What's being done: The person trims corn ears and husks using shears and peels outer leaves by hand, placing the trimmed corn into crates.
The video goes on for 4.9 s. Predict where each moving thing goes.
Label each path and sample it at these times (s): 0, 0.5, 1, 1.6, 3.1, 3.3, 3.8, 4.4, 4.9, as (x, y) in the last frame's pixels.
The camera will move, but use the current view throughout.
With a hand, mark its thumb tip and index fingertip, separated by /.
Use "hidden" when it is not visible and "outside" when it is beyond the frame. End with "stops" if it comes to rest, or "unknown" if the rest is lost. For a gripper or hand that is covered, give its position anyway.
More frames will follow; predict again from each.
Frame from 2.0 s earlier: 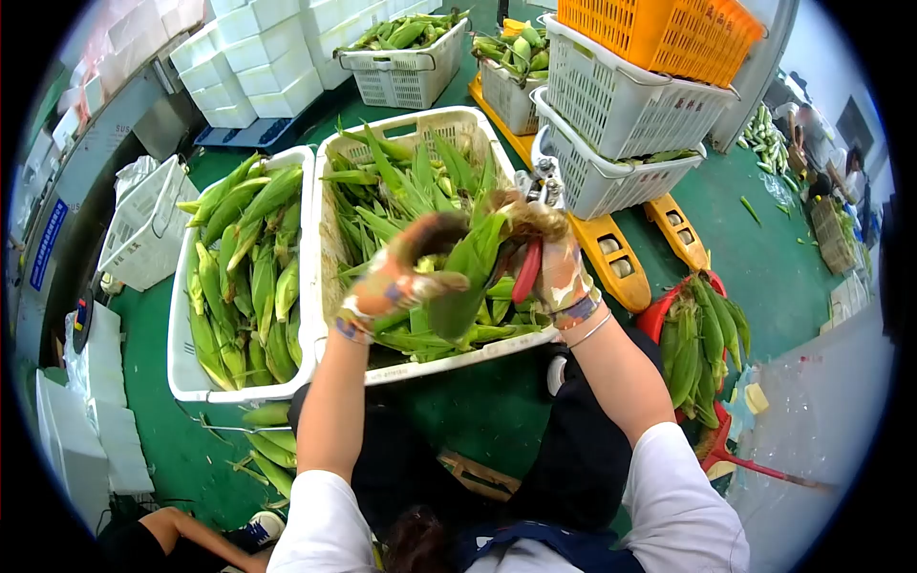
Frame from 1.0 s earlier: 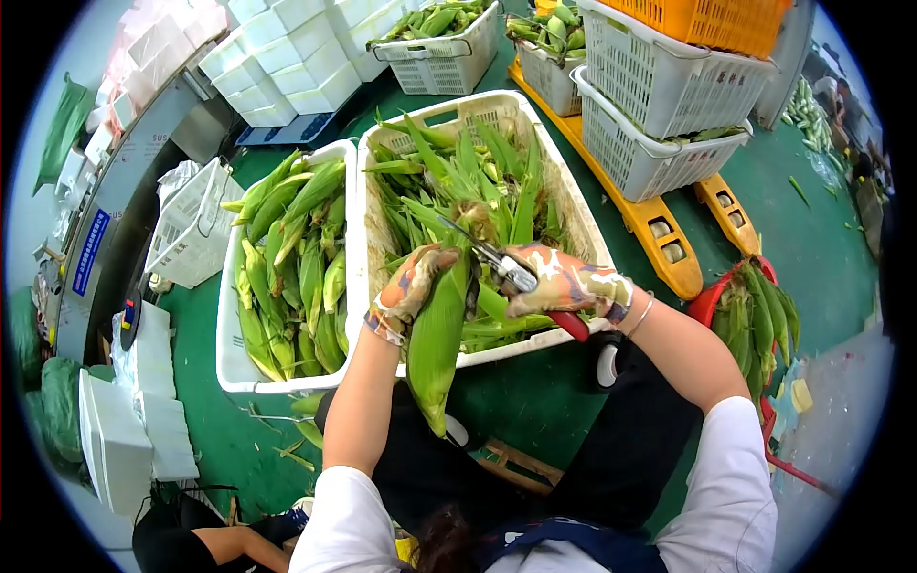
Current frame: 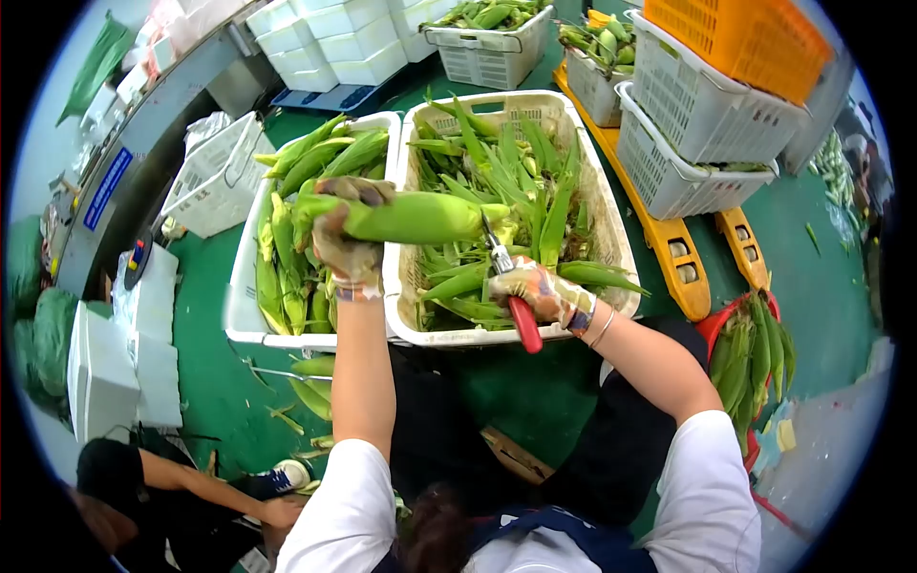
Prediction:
red-handled pruning shears: (506, 272) (540, 260) (529, 216) (555, 241) (623, 115) (640, 154) (590, 177) (592, 212) (587, 160)
green ear of corn: (404, 218) (373, 265) (409, 222) (326, 448) hidden hidden hidden hidden hidden
green ear of corn: hidden hidden hidden hidden (516, 205) (557, 215) (545, 239) (525, 248) (537, 230)
left hand: (341, 212)/(350, 194) (293, 223)/(319, 215) (321, 256)/(321, 231) (273, 449)/(282, 450) (463, 259)/(497, 223) (529, 230)/(526, 216) (545, 202)/(540, 182) (491, 192)/(492, 194) (545, 226)/(530, 176)
right hand: (493, 295)/(495, 297) (530, 283)/(526, 237) (525, 200)/(515, 181) (539, 242)/(544, 228) (587, 134)/(586, 118) (610, 168)/(616, 150) (561, 196)/(575, 167) (561, 228)/(568, 203) (557, 191)/(559, 164)

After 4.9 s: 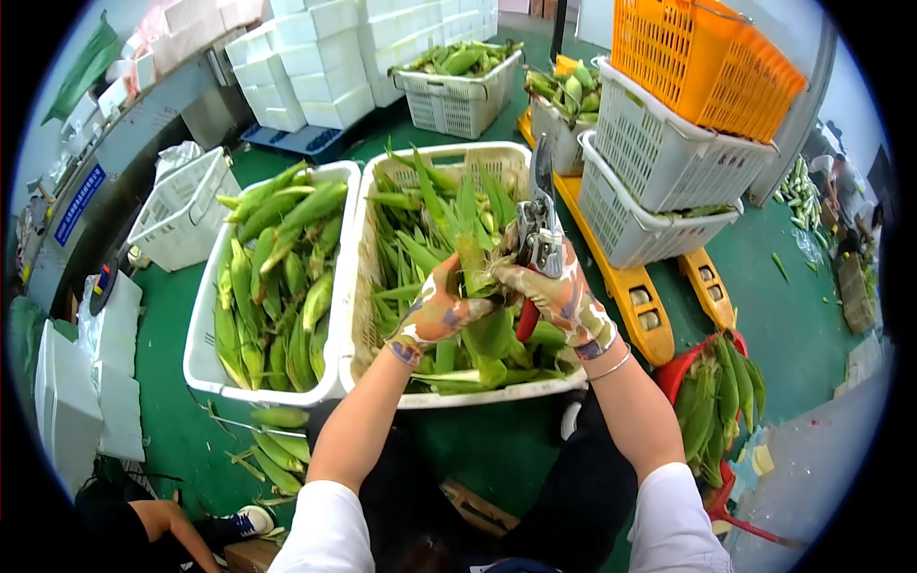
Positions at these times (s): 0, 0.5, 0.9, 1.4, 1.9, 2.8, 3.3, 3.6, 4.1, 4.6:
red-handled pruning shears: (537, 236) (513, 295) (513, 288) (518, 322) (467, 319) (458, 309) (513, 240) (487, 297) (478, 315) (466, 323)
green ear of corn: (484, 308) (441, 286) (463, 289) (366, 283) (391, 262) (383, 294) (263, 325) (248, 461) (252, 417) hidden
left hand: (493, 304)/(480, 247) (451, 256)/(427, 219) (481, 278)/(475, 247) (317, 237)/(318, 226) (302, 246)/(313, 238) (307, 246)/(320, 239) (202, 340)/(215, 325) (198, 449)/(203, 448) (227, 339)/(217, 333) (315, 296)/(314, 293)
right hand: (505, 271)/(509, 241) (508, 321)/(522, 274) (516, 300)/(524, 273) (508, 348)/(518, 322) (457, 335)/(436, 322) (471, 329)/(493, 303) (490, 264)/(508, 242) (475, 323)/(493, 287) (463, 337)/(482, 304) (465, 342)/(482, 324)

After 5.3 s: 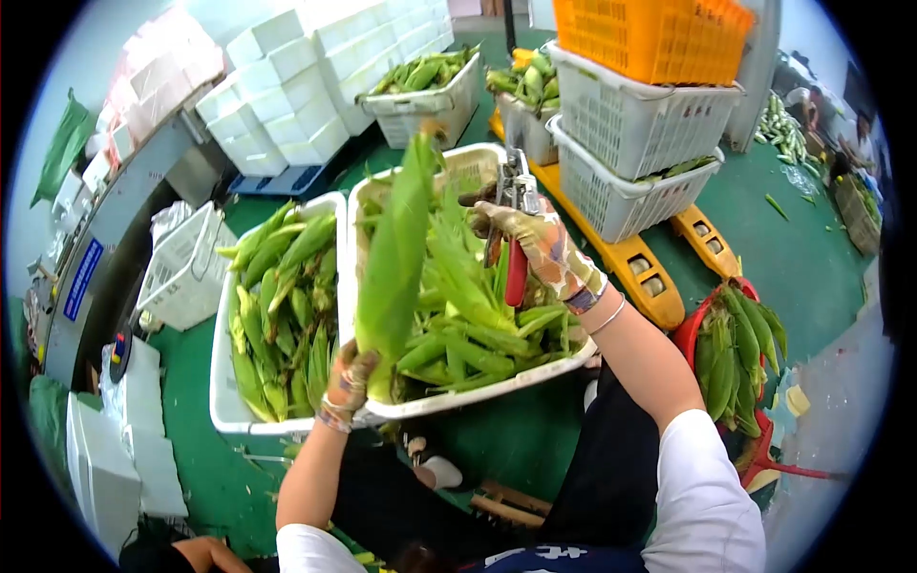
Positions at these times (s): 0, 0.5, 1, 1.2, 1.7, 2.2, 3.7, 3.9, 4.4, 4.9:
red-handled pruning shears: (516, 208) (530, 222) (488, 246) (502, 246) (539, 259) (533, 265) (544, 237) (526, 224) (517, 347) (502, 315)
green ear of corn: (396, 258) (504, 268) (495, 320) (497, 324) (496, 317) (495, 318) (483, 311) (462, 331) (428, 380) (407, 393)
left hand: (371, 355)/(369, 336) (469, 294)/(458, 259) (465, 284)/(461, 259) (488, 289)/(484, 272) (482, 283)/(472, 276) (478, 283)/(465, 277) (448, 319)/(447, 255) (447, 306)/(436, 270) (426, 324)/(431, 316) (406, 326)/(412, 317)
right hand: (492, 212)/(483, 199) (518, 236)/(526, 221) (492, 270)/(498, 245) (492, 265)/(508, 247) (513, 267)/(523, 265) (514, 276)/(520, 265) (539, 240)/(524, 245) (518, 235)/(498, 241) (511, 376)/(513, 335) (493, 346)/(500, 338)

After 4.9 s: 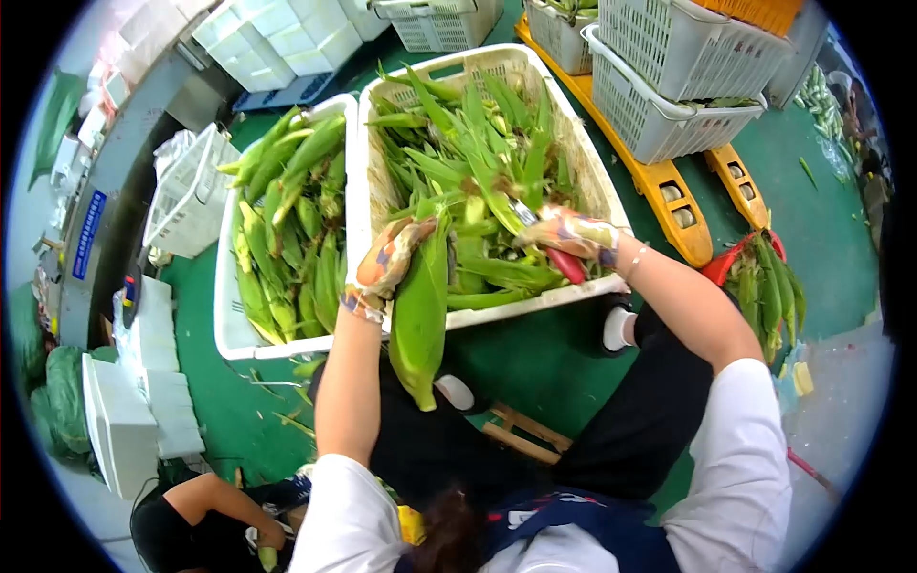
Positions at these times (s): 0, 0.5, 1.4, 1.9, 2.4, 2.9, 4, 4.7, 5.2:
red-handled pruning shears: (533, 225) (500, 261) (465, 251) (491, 262) (485, 221) (492, 193) (504, 247) (560, 145) (514, 168)
green ear of corn: (420, 312) (387, 241) (352, 220) (357, 226) (374, 226) (321, 251) (278, 420) hidden hidden
green ear of corn: hidden hidden hidden hidden hidden hidden (271, 199) (426, 203) (496, 221)
left hand: (421, 233)/(428, 223) (348, 185)/(361, 177) (257, 224)/(267, 217) (262, 216)/(272, 216) (269, 196)/(286, 200) (203, 272)/(223, 252) (296, 204)/(281, 198) (340, 275)/(369, 306) (483, 184)/(479, 154)
right hand: (520, 260)/(529, 252) (479, 288)/(501, 235) (446, 249)/(442, 260) (489, 289)/(503, 273) (476, 256)/(492, 201) (473, 219)/(468, 213) (492, 271)/(507, 233) (539, 149)/(511, 143) (501, 192)/(502, 153)

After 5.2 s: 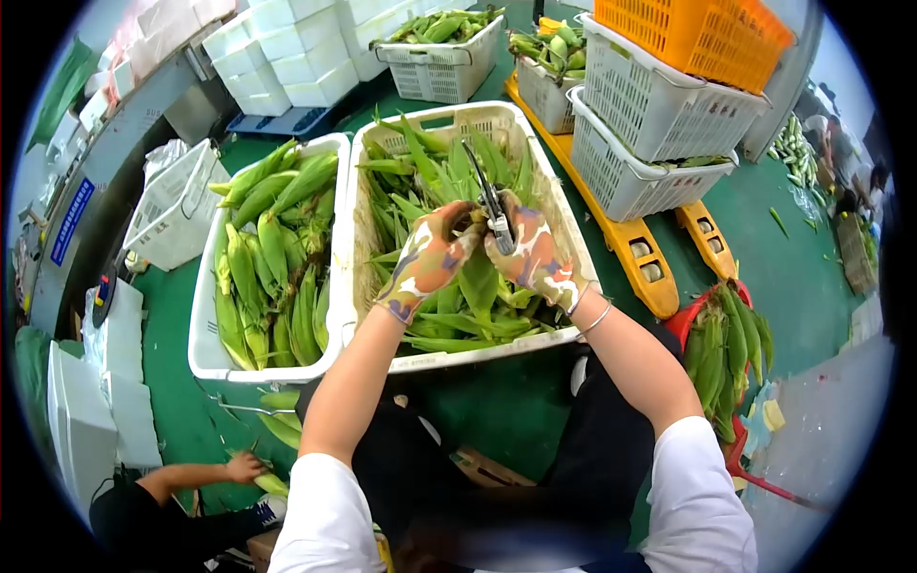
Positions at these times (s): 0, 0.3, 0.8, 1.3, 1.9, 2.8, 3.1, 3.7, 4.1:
red-handled pruning shears: (497, 222) (485, 217) (524, 239) (535, 247) (554, 275) (550, 271) (549, 268) (559, 264) (520, 235)
green ear of corn: (477, 269) (467, 276) (471, 282) (478, 284) (505, 293) (525, 294) (519, 295) (488, 287) (453, 298)
left hand: (468, 235)/(466, 207) (462, 239)/(469, 221) (462, 226)/(458, 223) (441, 239)/(449, 241) (493, 269)/(498, 267) (506, 277)/(501, 265) (497, 277)/(494, 265) (449, 262)/(461, 263) (431, 273)/(431, 263)
right hand: (484, 243)/(488, 208) (483, 233)/(494, 203) (501, 242)/(513, 231) (510, 262)/(515, 246) (526, 280)/(536, 279) (522, 272)/(533, 267) (524, 274)/(534, 263) (546, 259)/(547, 255) (490, 241)/(493, 237)

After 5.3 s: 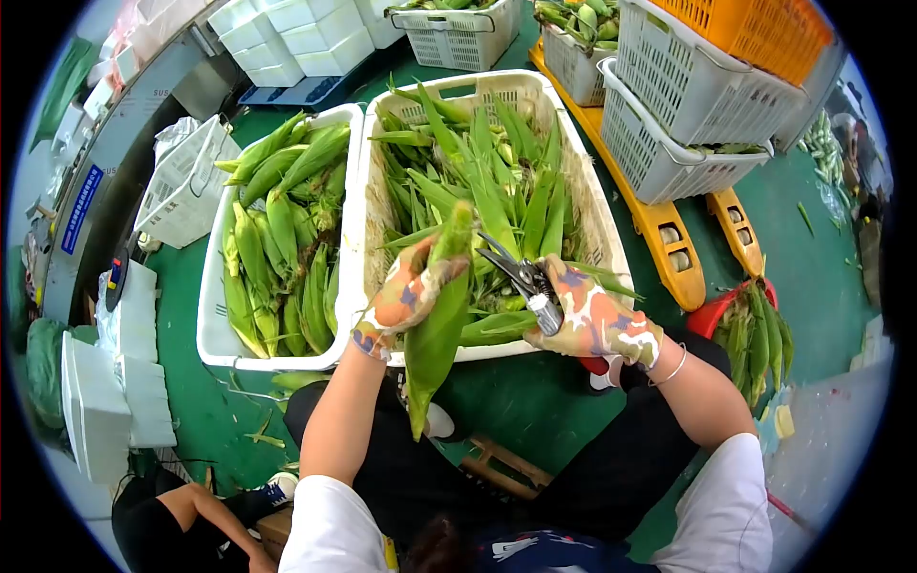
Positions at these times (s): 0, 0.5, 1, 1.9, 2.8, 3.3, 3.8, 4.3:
red-handled pruning shears: (539, 302) (526, 246) (508, 319) (510, 257) (497, 251) (502, 291) (505, 294) (401, 264)
green ear of corn: (436, 322) (428, 326) (351, 221) (334, 246) (264, 323) (308, 452) (289, 432) (289, 432)
green ear of corn: hidden hidden hidden hidden (280, 228) (280, 228) (282, 219) (253, 297)
left hand: (447, 258)/(443, 227) (428, 252)/(427, 237) (269, 204)/(284, 193) (225, 252)/(236, 237) (170, 350)/(175, 345) (248, 429)/(246, 434) (299, 240)/(291, 247) (217, 321)/(214, 289)
right hand: (535, 334)/(546, 273) (509, 275)/(520, 274) (489, 359)/(489, 317) (489, 276)/(507, 263) (486, 267)/(502, 239) (494, 313)/(504, 260) (497, 308)/(499, 264) (375, 310)/(380, 223)

